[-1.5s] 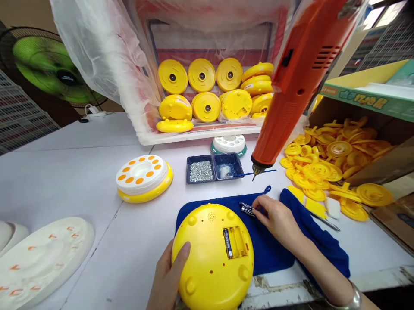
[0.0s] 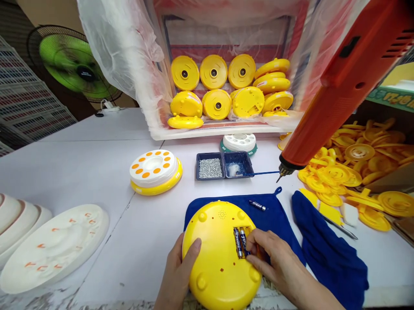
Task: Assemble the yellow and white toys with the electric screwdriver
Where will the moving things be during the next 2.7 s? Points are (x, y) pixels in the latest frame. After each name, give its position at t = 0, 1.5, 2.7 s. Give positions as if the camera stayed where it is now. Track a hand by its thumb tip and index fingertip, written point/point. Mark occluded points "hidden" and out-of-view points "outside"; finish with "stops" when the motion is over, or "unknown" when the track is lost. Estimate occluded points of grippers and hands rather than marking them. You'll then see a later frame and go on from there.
black AA battery: (257, 205) (250, 240) (250, 243)
right hand: (254, 256)/(251, 257) (252, 229)/(246, 229) (255, 241)/(251, 244)

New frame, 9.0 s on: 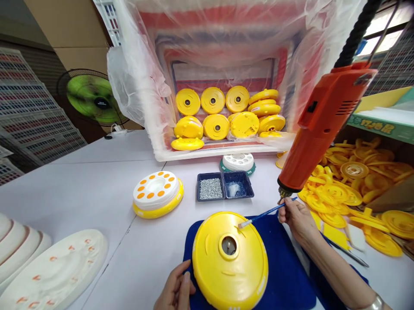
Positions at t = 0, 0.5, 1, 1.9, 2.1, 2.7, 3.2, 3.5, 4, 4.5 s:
thin blue brush: (267, 213) (260, 211) (259, 221) (242, 225) (244, 219) (255, 243) (267, 250) (270, 249) (270, 216) (273, 218)
right hand: (284, 197)/(280, 204) (276, 196)/(272, 203) (277, 202)/(273, 210) (256, 208)/(250, 215) (259, 207)/(254, 213) (271, 216)/(267, 228) (282, 223)/(279, 235) (288, 224)/(284, 235) (290, 204)/(284, 210) (293, 206)/(288, 212)

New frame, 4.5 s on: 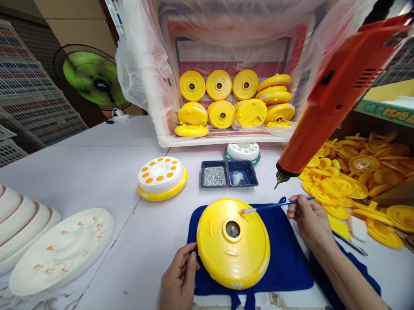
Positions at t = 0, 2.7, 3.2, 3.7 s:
thin blue brush: (277, 205) (265, 186) stops
white toy top with orange dots: (63, 251) (90, 259) outside outside
left hand: (196, 255)/(196, 247) outside unknown

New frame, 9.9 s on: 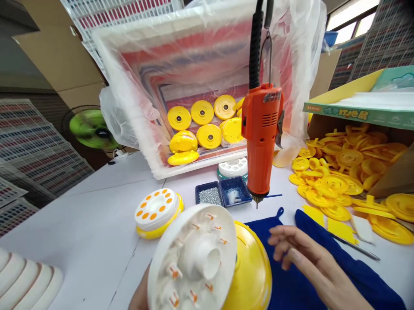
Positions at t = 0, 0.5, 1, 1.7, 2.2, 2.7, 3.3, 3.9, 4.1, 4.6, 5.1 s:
white toy top with orange dots: hidden (204, 279) (211, 284) (217, 273) (212, 275) (219, 260) (229, 263) (232, 262) (231, 259) (232, 263) (232, 263)
right hand: (285, 245)/(271, 234) (242, 235)/(225, 234) (243, 243)/(231, 231) (248, 234)/(242, 219) (256, 239)/(242, 224) (293, 233)/(276, 223) (274, 248)/(263, 235) (271, 273)/(262, 249) (272, 269)/(264, 243) (266, 265)/(259, 237) (265, 268)/(258, 238)

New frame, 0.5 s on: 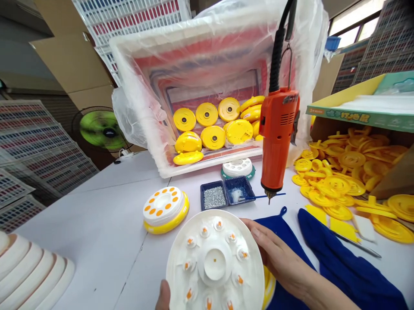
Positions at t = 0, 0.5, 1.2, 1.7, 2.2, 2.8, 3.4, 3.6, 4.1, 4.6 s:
white toy top with orange dots: (215, 265) (220, 271) (226, 262) (222, 262) (227, 250) (236, 255) (238, 254) (238, 251) (238, 256) (238, 255)
right hand: (249, 227)/(233, 227) (249, 235)/(238, 224) (255, 227)/(248, 214) (262, 230)/(248, 218) (297, 227)/(281, 218) (278, 241)/(268, 229) (276, 265)/(267, 243) (277, 261)/(269, 237) (270, 258)/(264, 232) (270, 261)/(263, 233)

